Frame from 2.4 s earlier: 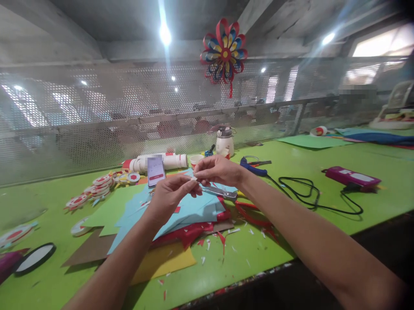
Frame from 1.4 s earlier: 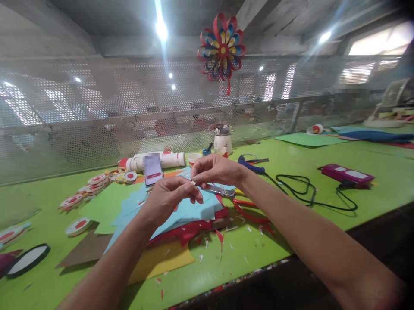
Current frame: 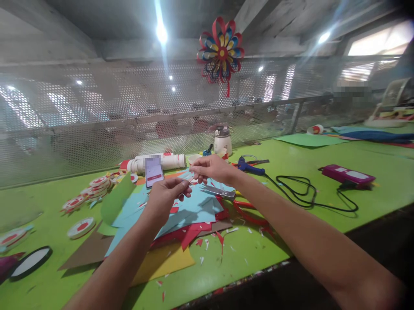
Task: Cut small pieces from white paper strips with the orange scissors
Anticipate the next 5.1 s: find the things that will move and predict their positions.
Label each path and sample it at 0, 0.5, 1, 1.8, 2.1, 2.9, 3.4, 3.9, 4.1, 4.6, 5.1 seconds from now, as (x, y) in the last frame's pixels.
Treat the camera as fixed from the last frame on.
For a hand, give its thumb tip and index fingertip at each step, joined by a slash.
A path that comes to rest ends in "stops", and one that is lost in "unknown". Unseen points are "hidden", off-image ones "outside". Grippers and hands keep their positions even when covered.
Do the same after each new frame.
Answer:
left hand: (192, 183)/(191, 188) (192, 180)/(192, 187) (187, 177)/(192, 180) (191, 183)/(193, 190) (191, 185)/(193, 191) (184, 176)/(191, 187) (192, 181)/(192, 187) (190, 180)/(190, 188) (191, 181)/(191, 186) (190, 183)/(188, 193) (189, 180)/(187, 190)
right hand: (188, 172)/(191, 177) (186, 176)/(193, 183) (187, 173)/(193, 178) (192, 174)/(194, 180) (192, 175)/(194, 181) (189, 175)/(195, 181) (189, 176)/(194, 182) (187, 176)/(192, 182) (187, 176)/(194, 182) (187, 179)/(194, 186) (185, 179)/(190, 183)

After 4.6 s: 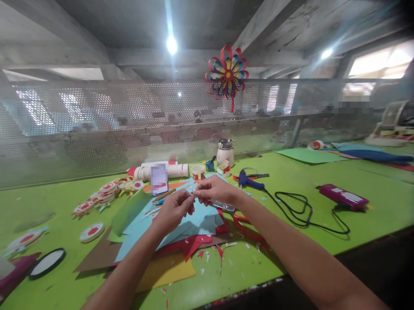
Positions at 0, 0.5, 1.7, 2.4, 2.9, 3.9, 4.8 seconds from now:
orange-handled scissors: (234, 212) (234, 212) (234, 212) (234, 212) (233, 211) (240, 205) (231, 217)
small white paper strip: (193, 194) (192, 193) (199, 202) (193, 193) (189, 189) (183, 185) (187, 187)
left hand: (196, 197)/(193, 206) (195, 195)/(192, 204) (200, 207)/(201, 210) (196, 196)/(194, 202) (190, 191)/(189, 198) (183, 186)/(181, 190) (190, 189)/(192, 192)
right hand: (193, 194)/(199, 201) (192, 195)/(195, 198) (201, 198)/(200, 200) (193, 193)/(197, 197) (236, 212)/(232, 209) (243, 213)/(238, 206) (221, 224)/(224, 226)

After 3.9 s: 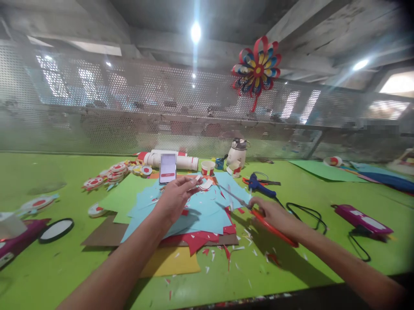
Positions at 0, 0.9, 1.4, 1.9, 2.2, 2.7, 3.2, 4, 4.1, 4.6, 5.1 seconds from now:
orange-handled scissors: (251, 209) (248, 221) (249, 224) (249, 230) (256, 231) (254, 225) (253, 230) stops
small white paper strip: (199, 178) (204, 181) (204, 183) (206, 186) (208, 186) (207, 187) (217, 202) (214, 205) (215, 211) (220, 212) (211, 202)
left hand: (199, 180)/(196, 184) (208, 184)/(208, 188) (209, 186)/(207, 190) (211, 189)/(210, 193) (208, 189)/(208, 190) (204, 188)/(202, 188) (219, 201)/(216, 206) (217, 211)/(213, 216) (217, 213)/(213, 219) (219, 214)/(218, 217) (211, 202)/(210, 208)
right hand: (253, 217)/(248, 209) (237, 226)/(236, 228) (238, 230)/(235, 230) (239, 235)/(240, 239) (245, 233)/(244, 234) (257, 233)/(249, 220) (217, 194)/(220, 206) (217, 207)/(214, 208) (218, 211)/(215, 213) (222, 215)/(224, 220) (226, 199)/(222, 199)

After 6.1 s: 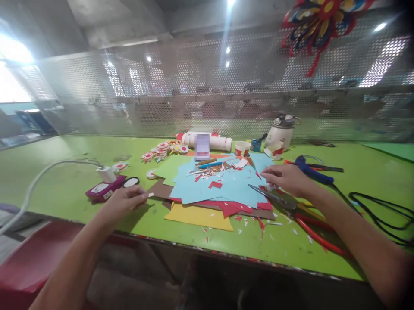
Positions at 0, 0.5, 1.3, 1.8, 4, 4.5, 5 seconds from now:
left hand: (153, 195)/(146, 202) (218, 181)/(213, 187) (287, 173)/(282, 172) (288, 168)/(284, 162) unknown
right hand: (263, 175)/(263, 179) (283, 155)/(283, 153) (292, 151)/(290, 150) (292, 151)/(289, 150) (260, 158)/(260, 155) (250, 147)/(251, 143) (247, 147)/(248, 144)

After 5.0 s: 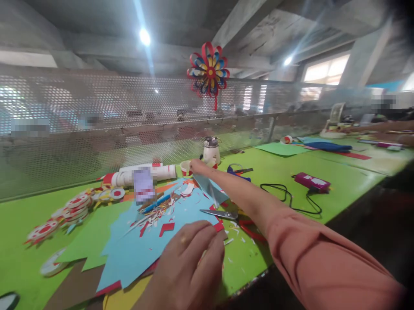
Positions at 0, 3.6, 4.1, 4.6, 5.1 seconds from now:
red and white paper cup: hidden (155, 166) (159, 165) (166, 148) (188, 194)
right hand: (189, 172)/(189, 168) (155, 169)/(156, 168) (162, 163)/(162, 161) (168, 149)/(167, 148) (196, 192)/(188, 189)

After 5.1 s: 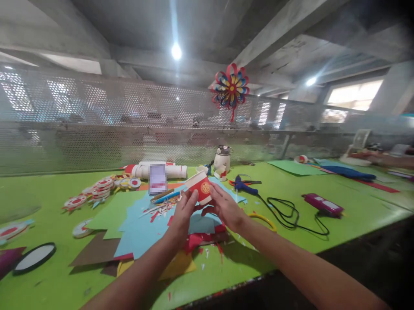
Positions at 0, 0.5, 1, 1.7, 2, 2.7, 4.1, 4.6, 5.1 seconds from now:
orange-handled scissors: (245, 224) (245, 224) (245, 224) (245, 224) (245, 224) (245, 224) (237, 220) (241, 208) (229, 217)
red and white paper cup: (201, 189) (203, 195) (207, 194) (200, 196) (201, 197) (204, 203) (179, 189) (183, 190) (186, 188)
left hand: (197, 191)/(203, 186) (203, 206)/(200, 188) (210, 201)/(199, 185) (201, 198)/(196, 181) (203, 203)/(194, 179) (207, 214)/(201, 196) (177, 186)/(177, 182) (183, 188)/(179, 181) (184, 188)/(182, 180)
right hand: (208, 188)/(201, 185) (216, 192)/(214, 188) (213, 193)/(210, 190) (207, 202)/(205, 198) (209, 201)/(205, 196) (208, 199)/(205, 195) (249, 229)/(245, 223) (243, 219)/(239, 211) (226, 233)/(228, 235)

